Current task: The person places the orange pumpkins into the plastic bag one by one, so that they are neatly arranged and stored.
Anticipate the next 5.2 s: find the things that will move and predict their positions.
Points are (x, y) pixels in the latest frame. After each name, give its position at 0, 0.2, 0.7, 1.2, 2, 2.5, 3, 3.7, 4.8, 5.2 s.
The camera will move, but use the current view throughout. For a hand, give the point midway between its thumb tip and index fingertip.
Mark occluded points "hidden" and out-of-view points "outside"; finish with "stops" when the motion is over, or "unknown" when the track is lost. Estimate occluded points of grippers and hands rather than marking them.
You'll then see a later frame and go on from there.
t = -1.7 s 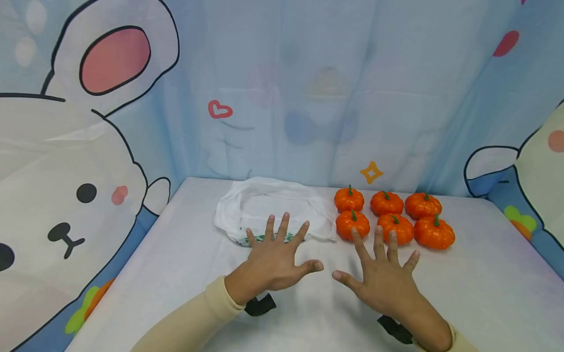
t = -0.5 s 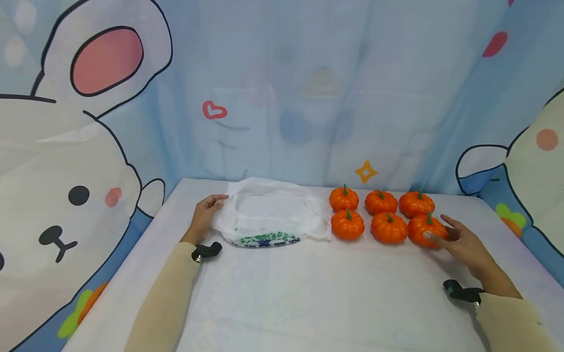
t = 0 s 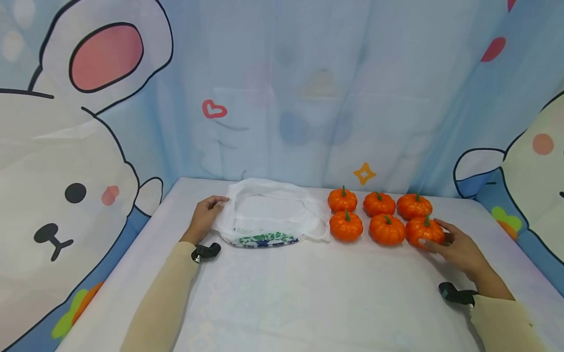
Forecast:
small orange pumpkin: (424, 233) (424, 232) (429, 224) (370, 216) (258, 198) (253, 198) stops
small orange pumpkin: (387, 230) (387, 230) (387, 230) (387, 230) (387, 230) (387, 230) (387, 230) (387, 229) (265, 224) (249, 223)
right hand: (441, 229) (441, 229) (444, 219) (385, 211) (279, 195) (275, 193) (327, 226) (402, 223) (283, 219) (266, 216)

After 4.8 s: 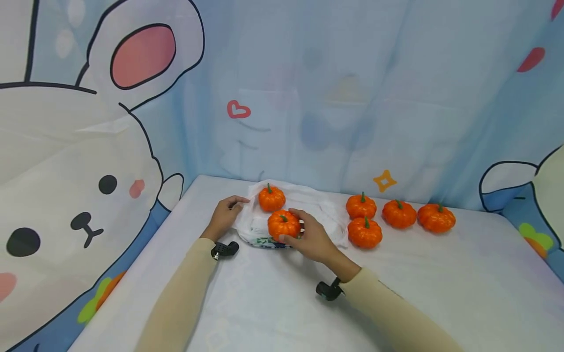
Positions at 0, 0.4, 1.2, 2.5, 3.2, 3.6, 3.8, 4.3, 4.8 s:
small orange pumpkin: (283, 226) (265, 223) stops
small orange pumpkin: (365, 234) (365, 234) (365, 234) (357, 221) (303, 200) stops
right hand: (301, 221) (283, 217) (362, 234) (375, 219) (322, 198) (321, 198) (327, 196) (347, 219) (379, 209)

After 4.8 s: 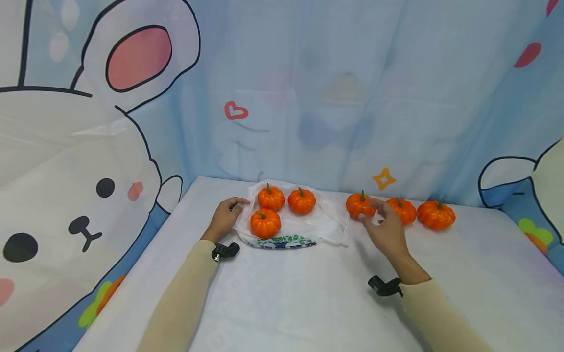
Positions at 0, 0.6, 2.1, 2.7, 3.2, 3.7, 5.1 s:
small orange pumpkin: (403, 211) (396, 210) (297, 224) stops
small orange pumpkin: (436, 215) (436, 215) (436, 215) (436, 215) (436, 215) (436, 215) (330, 207)
right hand: (379, 208) (413, 207) (316, 220) (326, 223) (362, 226) (459, 209) (349, 205)

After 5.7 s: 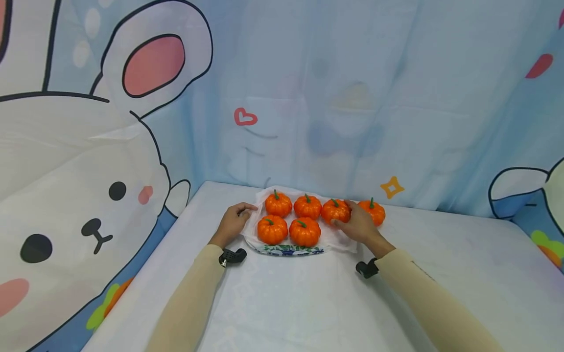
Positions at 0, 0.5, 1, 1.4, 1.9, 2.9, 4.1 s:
small orange pumpkin: (374, 212) (374, 212) (369, 213) (369, 213) (365, 210) (338, 235) (338, 235)
right hand: (354, 210) (372, 203) (390, 209) (387, 210) (382, 210) (362, 240) (381, 250)

